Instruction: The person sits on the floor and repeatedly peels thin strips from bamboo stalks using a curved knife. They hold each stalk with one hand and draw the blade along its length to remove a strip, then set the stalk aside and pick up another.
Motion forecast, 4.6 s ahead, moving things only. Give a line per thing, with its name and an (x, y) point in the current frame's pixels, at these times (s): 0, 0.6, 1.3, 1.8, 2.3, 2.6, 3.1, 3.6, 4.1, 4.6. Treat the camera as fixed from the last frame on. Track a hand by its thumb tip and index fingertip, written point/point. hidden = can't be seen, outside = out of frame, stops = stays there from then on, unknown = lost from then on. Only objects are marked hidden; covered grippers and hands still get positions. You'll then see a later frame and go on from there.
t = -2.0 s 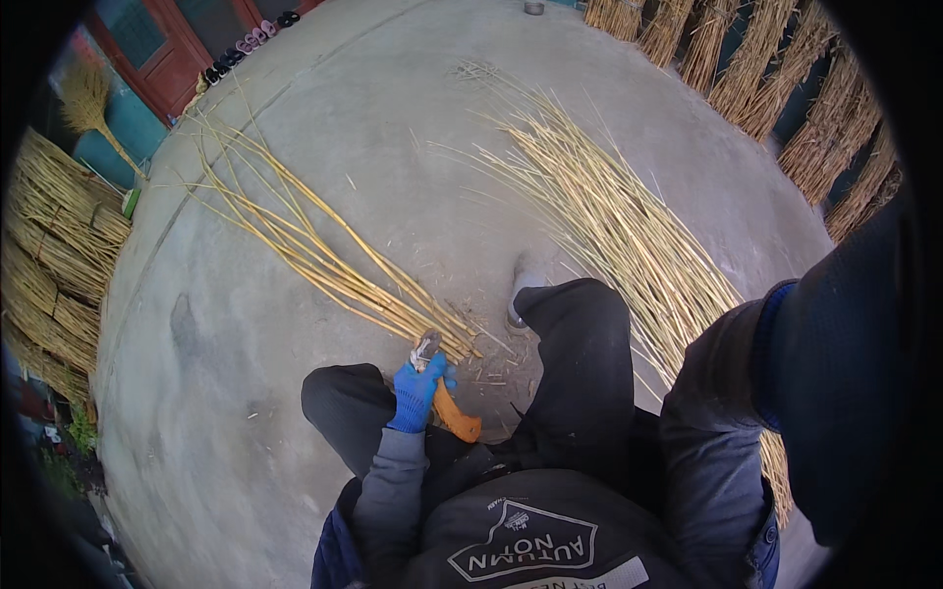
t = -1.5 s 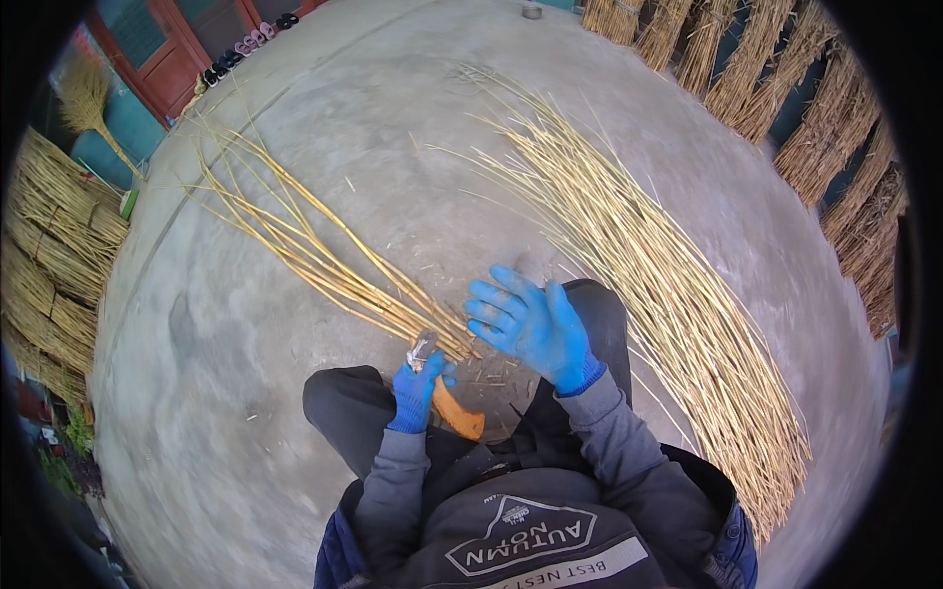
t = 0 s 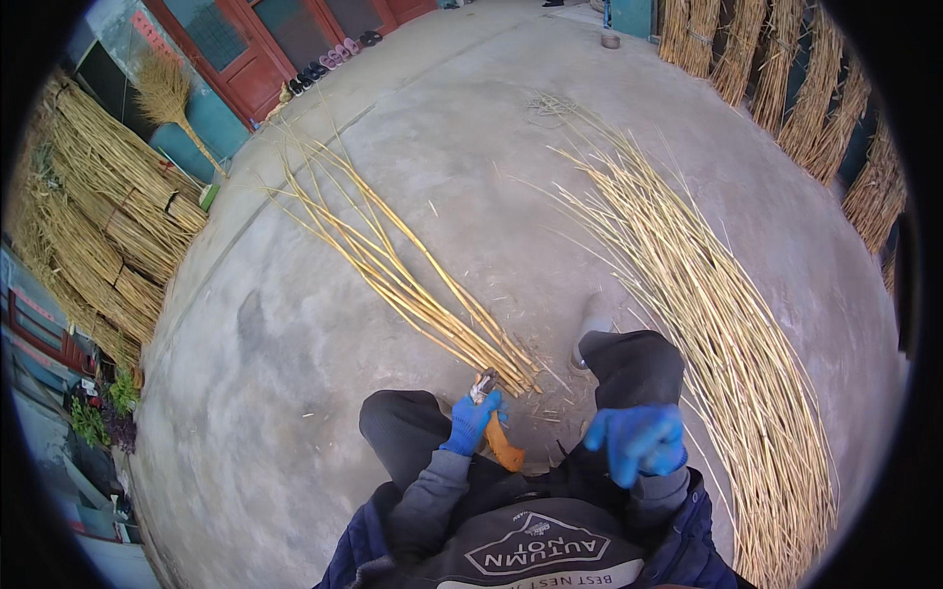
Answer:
curved knife with wooden handle: (491, 421) (513, 418) (510, 419) (510, 422) (515, 424) (524, 432) (526, 428) (516, 430) (455, 409) (484, 430)
blue work glove: (638, 440) (551, 428) (548, 439) (550, 443) (550, 450) (564, 451) (569, 451) (566, 447) (502, 386) (514, 450)
left hand: (495, 394)/(496, 389) (498, 382)/(515, 379) (515, 392)/(508, 404) (516, 395)/(515, 402) (521, 404)/(517, 411) (535, 407)/(534, 413) (542, 409)/(540, 405) (532, 404)/(531, 402) (450, 365)/(452, 356) (494, 404)/(495, 398)
right hand: (656, 469)/(623, 449) (547, 391)/(511, 385) (525, 407)/(507, 401) (527, 413)/(507, 405) (528, 421)/(513, 412) (547, 424)/(533, 417) (550, 426)/(531, 415) (556, 427)/(527, 413) (611, 424)/(612, 393) (531, 455)/(526, 436)

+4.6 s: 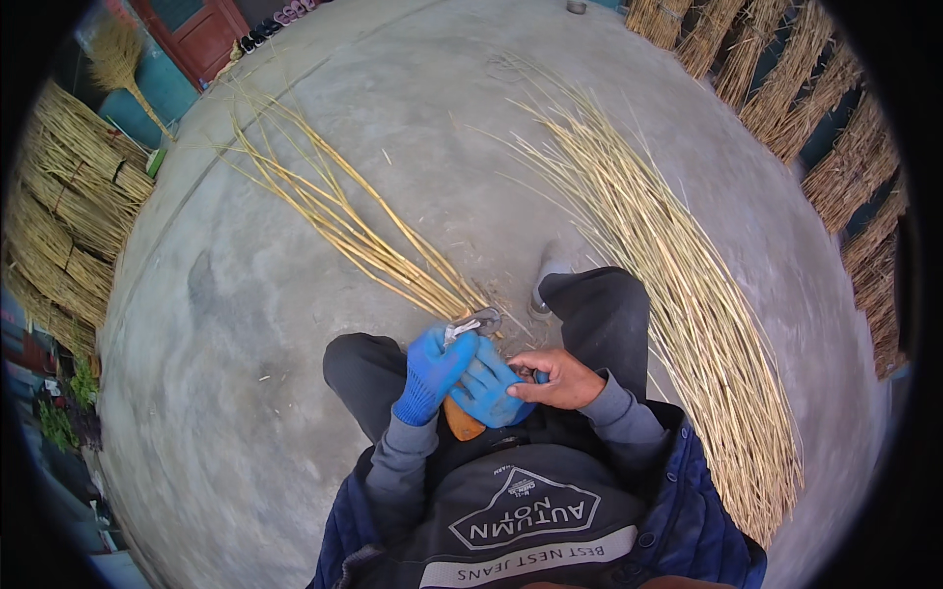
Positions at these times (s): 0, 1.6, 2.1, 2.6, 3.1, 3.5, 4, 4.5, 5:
curved knife with wooden handle: (460, 368) (530, 383) (536, 400) (541, 414) (534, 422) (531, 423) (526, 421) (517, 429) (518, 421)
blue work glove: (492, 387) (572, 387) (579, 399) (586, 408) (583, 415) (581, 416) (578, 417) (573, 425) (567, 411)
left hand: (469, 339)/(468, 333) (531, 401)/(523, 361) (541, 411)/(536, 370) (538, 426)/(540, 383) (541, 431)/(544, 388) (544, 431)/(547, 386) (544, 429)/(549, 383) (533, 439)/(544, 406) (530, 433)/(529, 409)
right hand: (511, 392)/(503, 372) (558, 389)/(552, 346) (565, 408)/(555, 374) (568, 422)/(561, 388) (566, 431)/(558, 404) (565, 431)/(553, 402) (559, 428)/(548, 403) (551, 430)/(540, 409) (543, 430)/(538, 403)

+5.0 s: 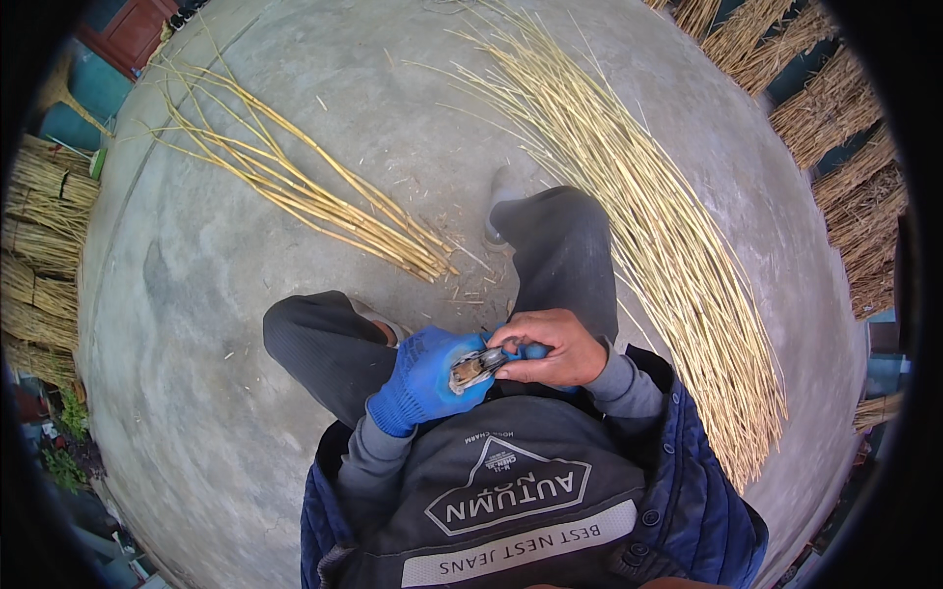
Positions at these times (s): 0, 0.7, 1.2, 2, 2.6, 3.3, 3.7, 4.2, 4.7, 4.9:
curved knife with wooden handle: (473, 370) (497, 350) (476, 303) (501, 315) (492, 306) (483, 298) (482, 300) (483, 300) stops
blue work glove: (528, 353) (543, 335) (526, 356) (549, 350) (543, 346) (532, 346) (532, 348) (530, 346) (539, 346) (538, 345)
left hand: (490, 381)/(485, 354) (501, 361)/(498, 325) (471, 318)/(460, 277) (493, 352)/(472, 334) (495, 356)/(475, 332) (495, 345)/(479, 329) (495, 345)/(479, 335) (496, 350)/(482, 327) stops
right hand: (502, 378)/(493, 347) (525, 348)/(511, 312) (505, 326)/(491, 294) (520, 306)/(508, 295) (523, 293)/(504, 285) (507, 300)/(496, 290) (510, 298)/(503, 278) (513, 306)/(510, 281) (515, 306)/(503, 300) (516, 309)/(498, 300)

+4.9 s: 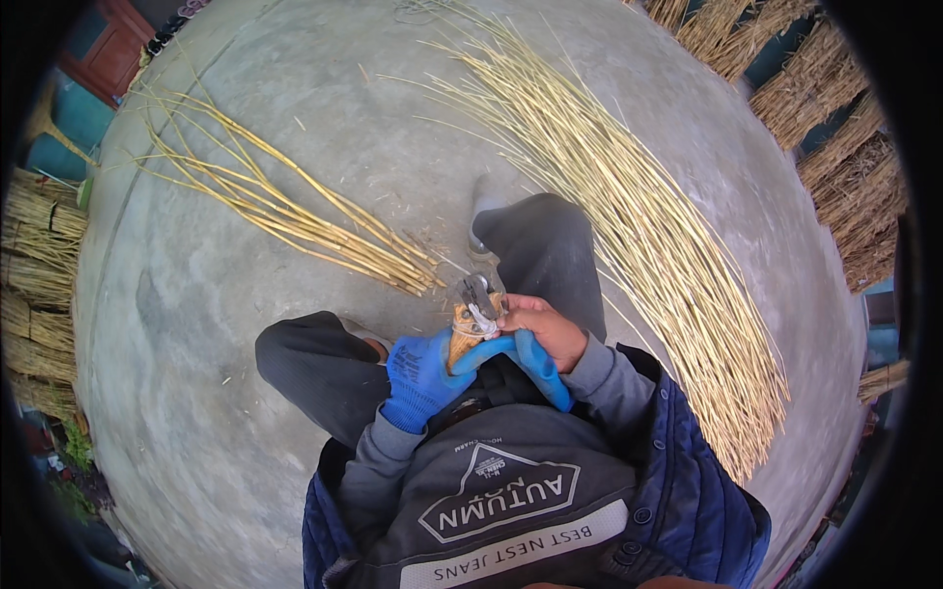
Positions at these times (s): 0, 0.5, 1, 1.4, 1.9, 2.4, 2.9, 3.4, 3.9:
curved knife with wooden handle: (473, 320) (465, 321) (464, 327) (469, 335) (468, 332) (461, 328) (451, 341) (463, 380) (462, 370)
blue work glove: (526, 355) (519, 358) (511, 377) (504, 384) (503, 384) (505, 381) (510, 346) (508, 389) (509, 388)
left hand: (478, 367)/(464, 339) (479, 361)/(461, 342) (477, 363)/(462, 344) (474, 365)/(458, 344) (481, 378)/(466, 355) (474, 371)/(459, 357) (457, 371)/(447, 354) (484, 380)/(464, 355) (491, 377)/(473, 361)
right hand: (500, 322)/(482, 313) (494, 321)/(478, 309) (490, 326)/(482, 328) (497, 337)/(485, 334) (495, 338)/(473, 327) (492, 374)/(479, 351) (518, 334)/(504, 300) (504, 375)/(469, 354) (501, 371)/(471, 342)

